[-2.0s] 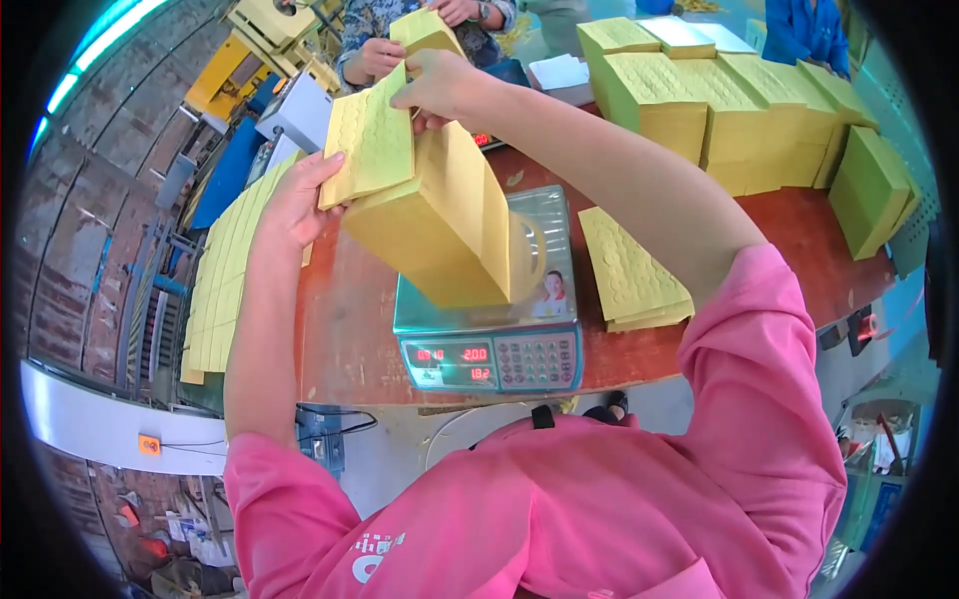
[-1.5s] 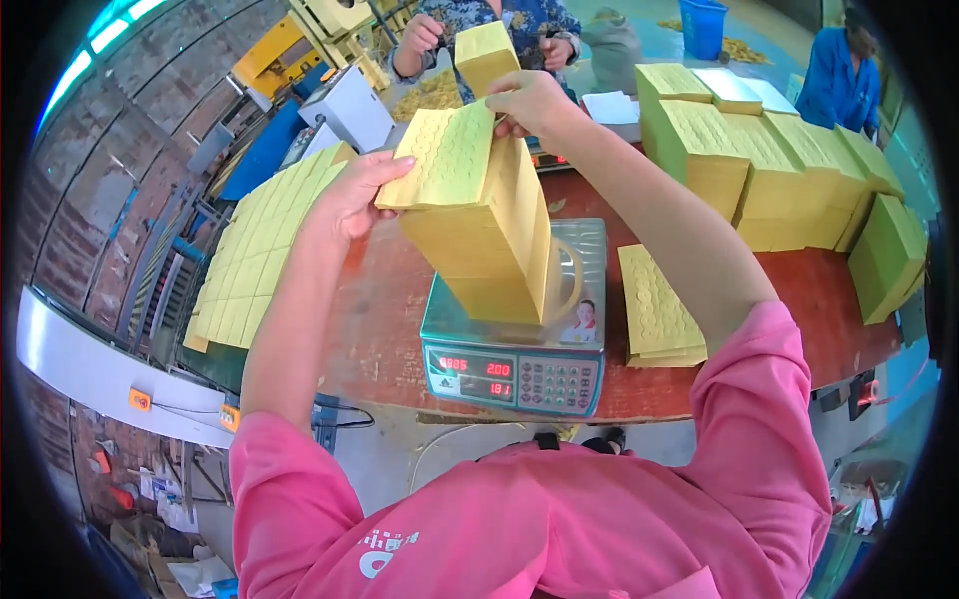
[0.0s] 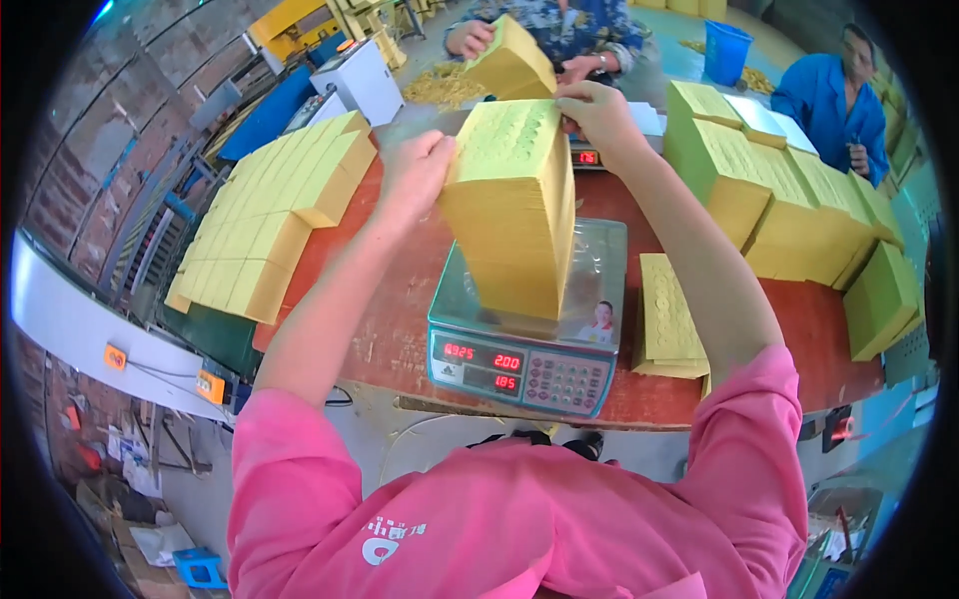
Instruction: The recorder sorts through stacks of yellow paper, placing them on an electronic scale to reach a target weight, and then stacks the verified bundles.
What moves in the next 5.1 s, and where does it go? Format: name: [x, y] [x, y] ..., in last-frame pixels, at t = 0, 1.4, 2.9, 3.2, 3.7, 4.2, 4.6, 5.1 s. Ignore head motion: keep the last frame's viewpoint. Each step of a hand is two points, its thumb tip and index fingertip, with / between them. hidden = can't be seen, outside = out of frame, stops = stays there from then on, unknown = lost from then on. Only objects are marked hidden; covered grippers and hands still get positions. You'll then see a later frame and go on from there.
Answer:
tall stack of yellow paper: [512, 228] [512, 228] [502, 255] [481, 290] [788, 296] [837, 295] [846, 292] [878, 305]
left hand: [450, 141]/[445, 160] [398, 160]/[428, 168] [463, 178]/[483, 192] [407, 206]/[434, 209] [803, 249]/[789, 255] [860, 268]/[845, 280] [869, 264]/[852, 277] [887, 288]/[867, 276]
right hand: [559, 106]/[553, 105] [674, 200]/[662, 188] [548, 358]/[532, 359] [556, 371]/[535, 362] [810, 353]/[796, 346] [844, 364]/[845, 361] [830, 370]/[844, 361] [835, 386]/[845, 374]

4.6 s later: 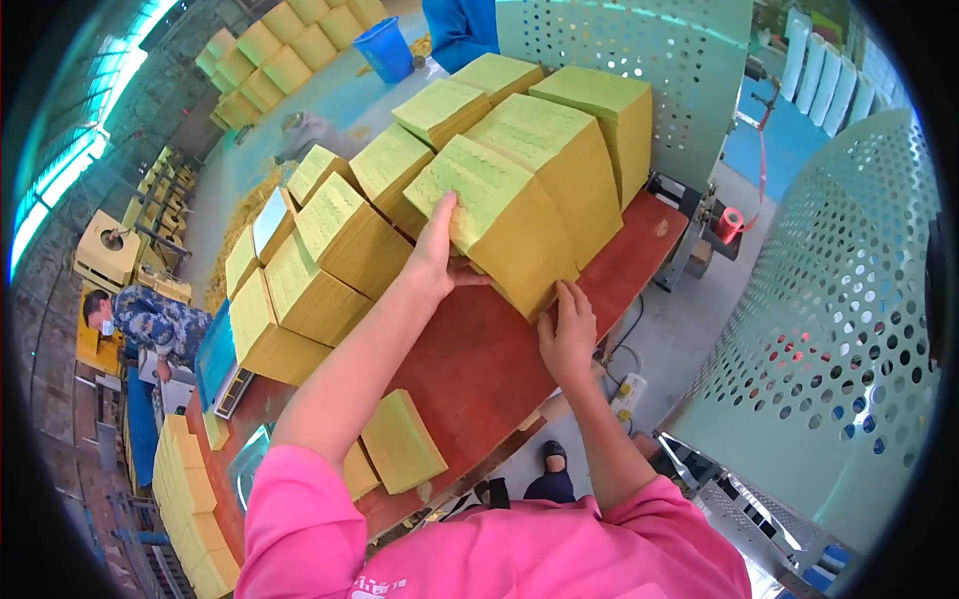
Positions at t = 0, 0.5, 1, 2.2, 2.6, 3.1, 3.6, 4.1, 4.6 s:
block of yellow paper: hidden hidden [192, 589] [236, 573] [264, 586] [220, 533] [233, 494] [244, 476] [244, 476]
block of yellow paper: hidden hidden [208, 530] [208, 530] [208, 530] [208, 530] [208, 530] [210, 528] [250, 569]
left hand: [453, 192]/[476, 211] [438, 231]/[448, 220] [242, 520]/[253, 503] [228, 570]/[220, 564] [268, 591]/[254, 582] [232, 543]/[240, 521] [233, 536]/[244, 530] [213, 528]/[199, 526] [264, 588]/[239, 568]
right hand: [551, 316]/[565, 286] [588, 310]/[592, 284] [284, 478]/[273, 475] outside outside/[312, 592] [256, 567]/[219, 546] [247, 516]/[219, 497] [234, 558]/[221, 546] [251, 562]/[242, 546]

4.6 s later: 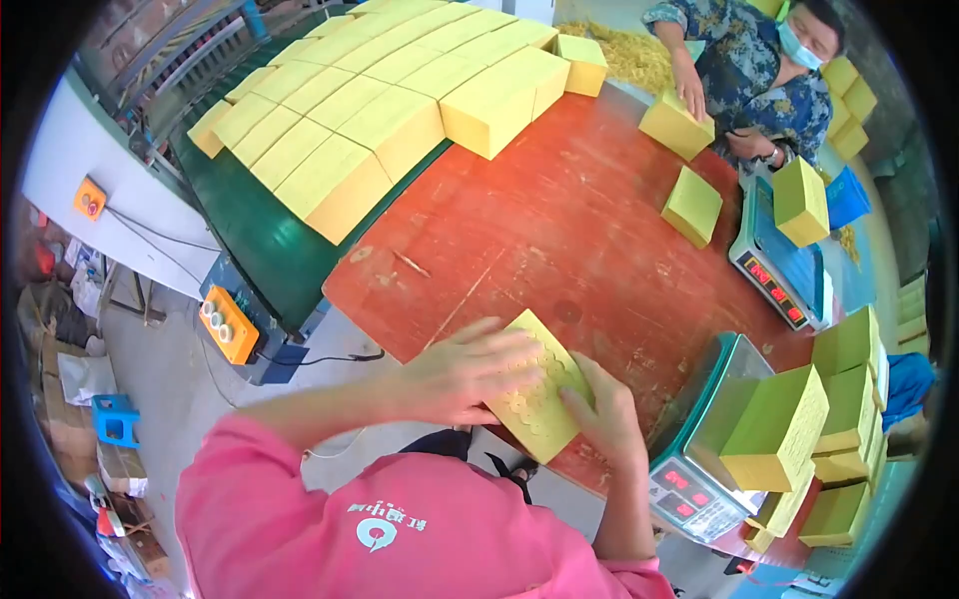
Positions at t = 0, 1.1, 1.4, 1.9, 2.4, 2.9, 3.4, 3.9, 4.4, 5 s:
block of yellow paper: [776, 431] [776, 431] [776, 431] [776, 431] [776, 431] [745, 432] [768, 428] stops
block of yellow paper: [535, 385] [580, 454] [805, 446] [830, 410] [826, 417] [816, 387] [830, 396] stops
left hand: [492, 419]/[531, 364] [516, 474]/[532, 429] [785, 427]/[794, 412] [856, 380]/[836, 369] [851, 388]/[827, 375] [795, 365]/[792, 356] [680, 340]/[669, 321] [566, 407]/[568, 405] [613, 391]/[614, 391] [736, 573]/[740, 570]
right hand: [568, 393]/[583, 352] [628, 474]/[635, 441] [802, 471]/[793, 441] [828, 420]/[816, 409] [822, 427]/[811, 413] [831, 409]/[823, 384] [791, 498]/[794, 477] [701, 537]/[703, 528] [679, 545]/[683, 536] [686, 568]/[688, 559]

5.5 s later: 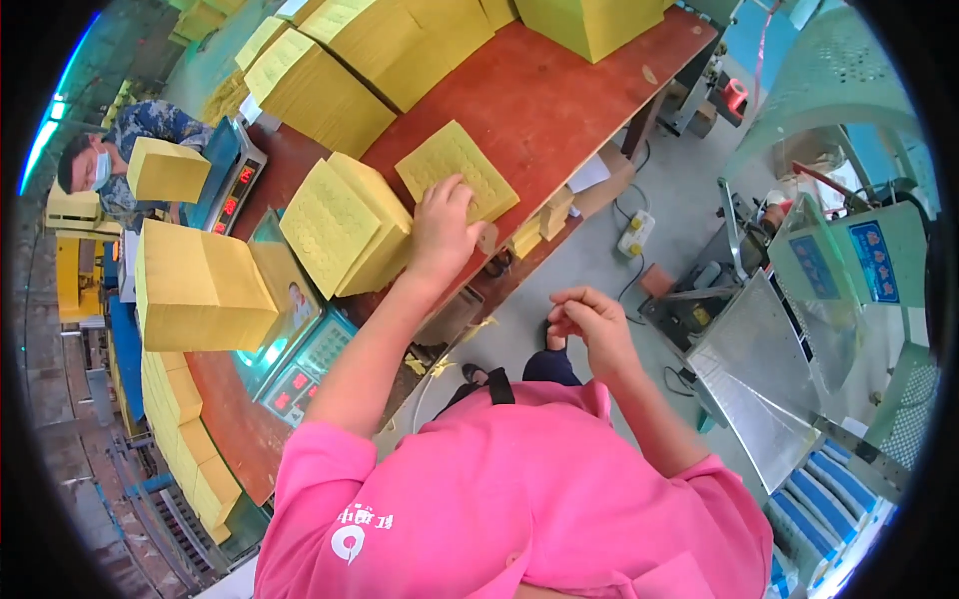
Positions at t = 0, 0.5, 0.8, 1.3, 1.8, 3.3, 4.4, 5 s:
thin sheaf of yellow paper: [457, 172] [454, 170] [453, 172] [506, 243] [275, 310] [162, 249] hidden hidden
left hand: [480, 223]/[469, 197] [470, 216]/[467, 207] [466, 212]/[466, 208] [478, 297]/[463, 272] [245, 365]/[262, 370] [149, 281]/[160, 285] [278, 426]/[285, 426] [128, 297]/[156, 279]
right hand: [568, 306]/[553, 300] [546, 289]/[531, 286] [560, 274]/[545, 271] [545, 265]/[533, 253] [341, 314]/[336, 301] [159, 251]/[154, 229] [306, 330]/[293, 318] [218, 211]/[227, 218]

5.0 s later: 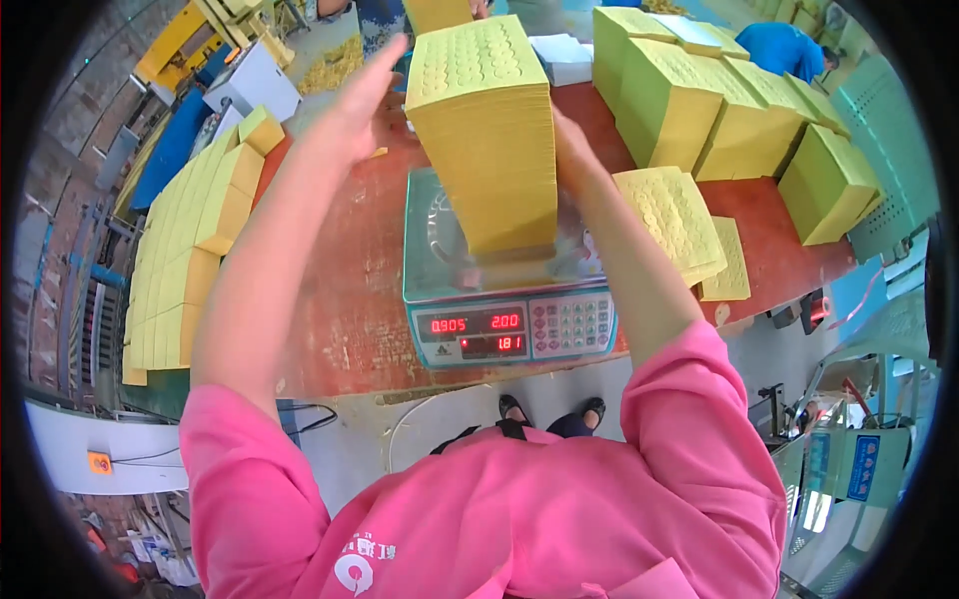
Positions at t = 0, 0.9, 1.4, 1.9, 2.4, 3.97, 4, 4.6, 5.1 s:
block of yellow paper: [506, 214] [515, 274] [758, 220] [771, 234] [780, 228] hidden hidden hidden hidden
block of yellow paper: [482, 112] [439, 189] [691, 136] [752, 163] [774, 167] hidden hidden hidden hidden
block of yellow paper: hidden hidden hidden hidden hidden [206, 222] [206, 222] [230, 215] [238, 233]
block of yellow paper: hidden hidden hidden hidden hidden [208, 175] [208, 175] [225, 170] [268, 178]
left hand: [412, 41]/[434, 70] [387, 138]/[412, 149] [711, 92]/[700, 104] [787, 144]/[773, 157] [802, 152]/[789, 163] [222, 268]/[220, 265] [220, 262]/[217, 259] [238, 201]/[222, 193] [256, 218]/[237, 208]
right hand: [553, 97]/[530, 107] [538, 302]/[518, 309] [784, 239]/[761, 233] [798, 237]/[783, 233] [784, 263]/[787, 250] [274, 324]/[270, 328] [269, 316]/[265, 320] [223, 156]/[232, 142] [252, 169]/[266, 159]

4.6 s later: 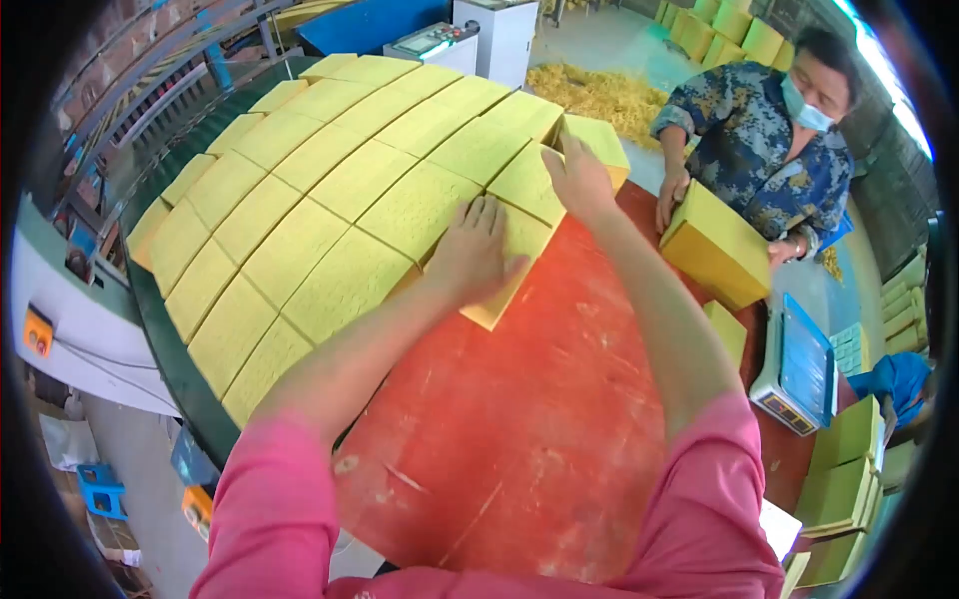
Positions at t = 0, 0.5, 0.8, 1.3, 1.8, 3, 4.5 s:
block of yellow paper: [494, 262] [516, 340] [561, 526] outside outside [775, 574] [775, 572]
block of yellow paper: [539, 183] [570, 252] [619, 410] [629, 539] [629, 539] [638, 531] outside
left hand: [520, 253]/[495, 203] [556, 341]/[528, 282] [589, 524]/[573, 474] outside outside [677, 593]/[683, 574] outside
right hand: [546, 155]/[564, 144] [555, 209]/[573, 210] [606, 360]/[624, 349] [668, 562]/[685, 546] outside [752, 597]/[785, 573] outside

